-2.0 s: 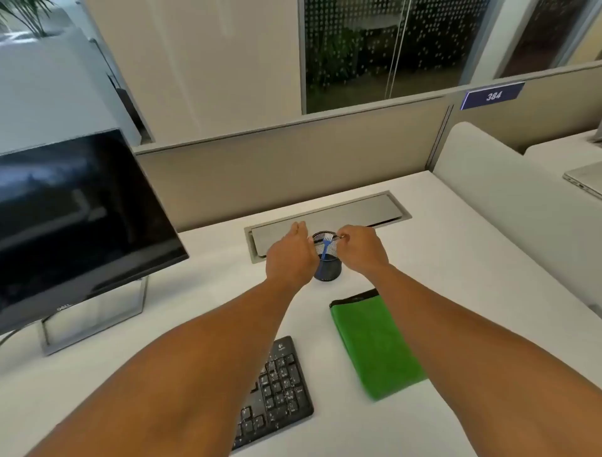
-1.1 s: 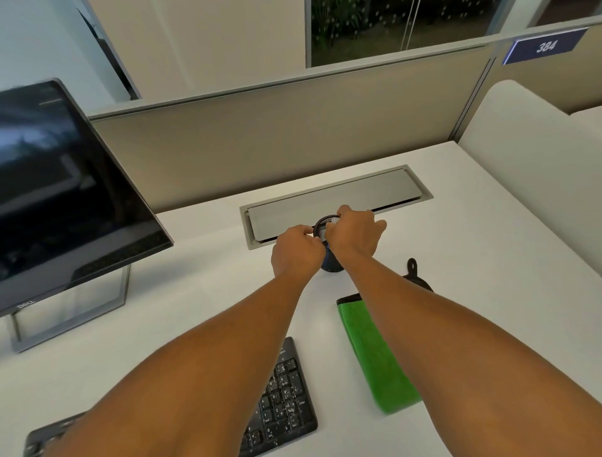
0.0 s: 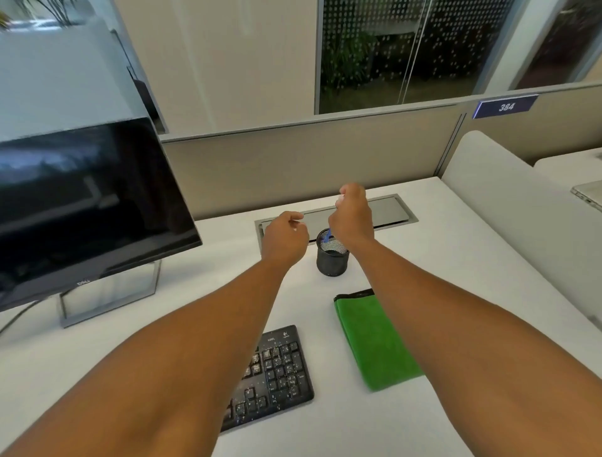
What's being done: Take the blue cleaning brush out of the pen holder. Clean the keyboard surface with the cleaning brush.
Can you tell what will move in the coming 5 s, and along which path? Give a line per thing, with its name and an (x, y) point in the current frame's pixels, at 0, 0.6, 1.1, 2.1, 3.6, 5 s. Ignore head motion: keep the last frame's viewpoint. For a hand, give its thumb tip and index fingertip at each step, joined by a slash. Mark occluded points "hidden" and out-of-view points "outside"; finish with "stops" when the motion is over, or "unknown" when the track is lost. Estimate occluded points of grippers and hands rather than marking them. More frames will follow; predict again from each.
blue cleaning brush: (329, 236) (260, 285) (156, 317) (78, 389) (44, 416) (45, 442)
left hand: (297, 223)/(300, 215) (239, 243)/(248, 252) (132, 311)/(139, 317) (26, 418)/(39, 398) (54, 428)/(66, 395) (51, 427)/(65, 396)
right hand: (341, 213)/(342, 194) (235, 264)/(251, 231) (178, 316)/(187, 300) (79, 385)/(74, 388) (47, 412)/(48, 416) (46, 438)/(51, 440)

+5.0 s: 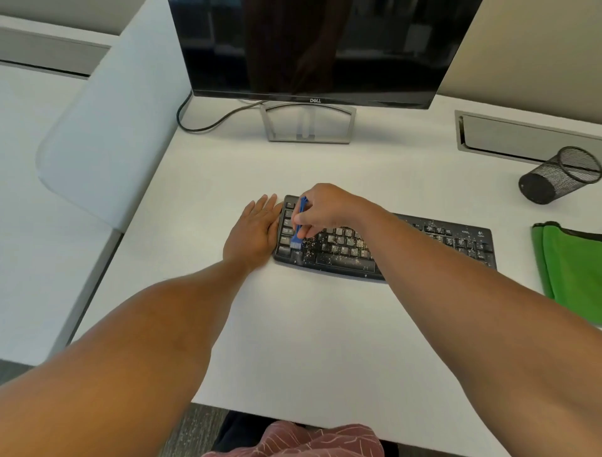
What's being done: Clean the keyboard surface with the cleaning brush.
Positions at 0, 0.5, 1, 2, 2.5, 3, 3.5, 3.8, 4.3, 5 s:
blue cleaning brush: (299, 222) (304, 203) (301, 214) (298, 197) (310, 196) (313, 200) (316, 202) (313, 202) (309, 219) (311, 228)
right hand: (298, 220)/(297, 224) (305, 202)/(302, 206) (300, 213)/(298, 216) (300, 194)/(295, 198) (313, 195)/(307, 201) (314, 197)/(309, 203) (318, 200)/(312, 207) (314, 196)/(311, 205) (310, 214)/(307, 219) (312, 223)/(312, 228)

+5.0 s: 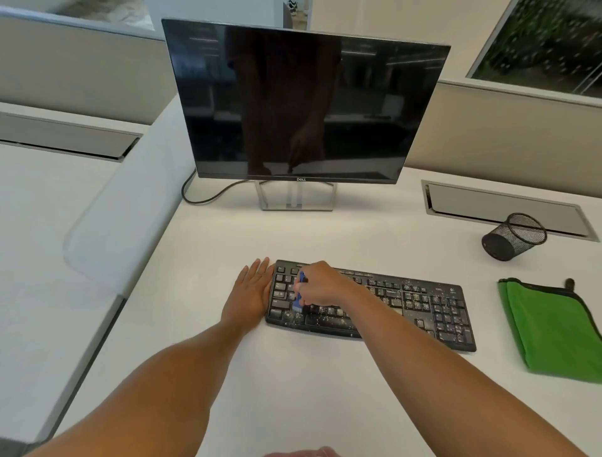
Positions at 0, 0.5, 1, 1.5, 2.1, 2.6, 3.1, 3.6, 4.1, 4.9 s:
blue cleaning brush: (299, 291) (299, 284) (292, 296) (290, 305) (282, 305) (290, 306) (296, 304) (297, 278) (277, 291) (283, 300)
right hand: (300, 287)/(300, 291) (299, 281)/(294, 287) (294, 290)/(290, 299) (291, 300)/(290, 310) (288, 303)/(291, 311) (295, 300)/(299, 310) (296, 297)/(299, 305) (298, 276)/(298, 283) (278, 288)/(275, 295) (288, 297)/(287, 306)

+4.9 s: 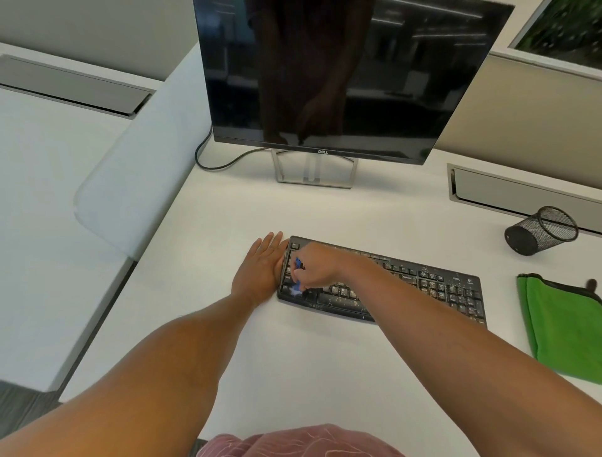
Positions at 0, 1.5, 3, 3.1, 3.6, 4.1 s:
blue cleaning brush: (297, 276) (317, 279) (312, 264) (302, 251) (299, 257) (326, 269)
right hand: (302, 274)/(301, 282) (319, 271)/(321, 279) (315, 259)/(314, 265) (307, 250)/(305, 257) (303, 256)/(298, 263) (326, 258)/(328, 263)

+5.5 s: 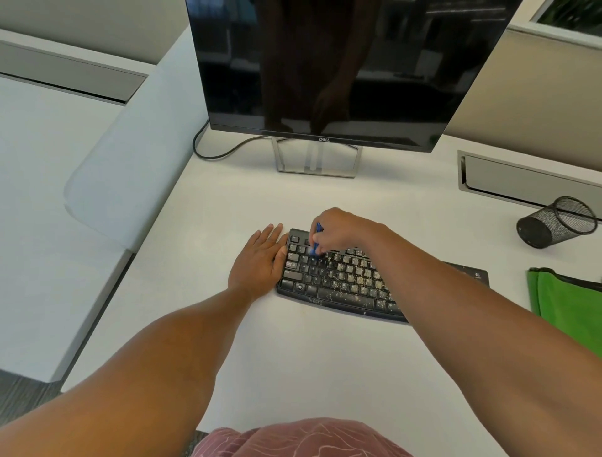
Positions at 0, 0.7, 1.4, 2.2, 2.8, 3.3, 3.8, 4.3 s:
blue cleaning brush: (315, 240) (330, 260) (333, 245) (324, 226) (338, 235) (327, 234) (316, 233) (347, 250)
right hand: (318, 240)/(314, 245) (328, 256)/(327, 258) (337, 245)/(334, 248) (327, 225)/(322, 230) (342, 236)/(340, 241) (334, 233)/(328, 239) (322, 233)/(315, 239) (348, 248)/(346, 250)

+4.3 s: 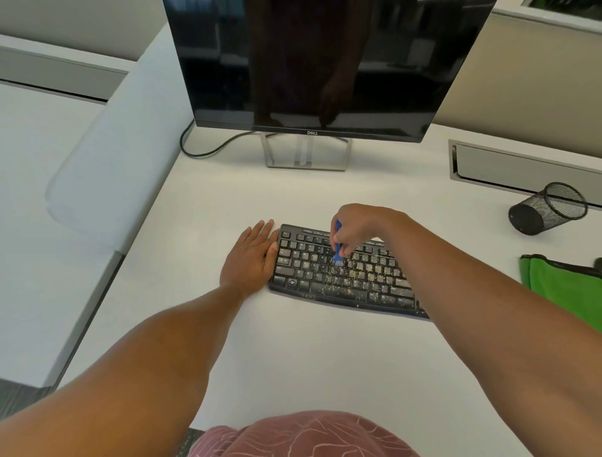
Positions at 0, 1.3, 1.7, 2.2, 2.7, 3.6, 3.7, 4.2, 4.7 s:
blue cleaning brush: (338, 244) (334, 252) (333, 278) (330, 249) (316, 274) (311, 277) (309, 270) (313, 285) (331, 288)
right hand: (339, 242)/(336, 244) (336, 251)/(332, 257) (335, 273)/(330, 280) (334, 245)/(327, 249) (321, 267)/(315, 273) (314, 271)/(309, 279) (313, 265)/(307, 274) (316, 282)/(311, 290) (337, 282)/(335, 293)

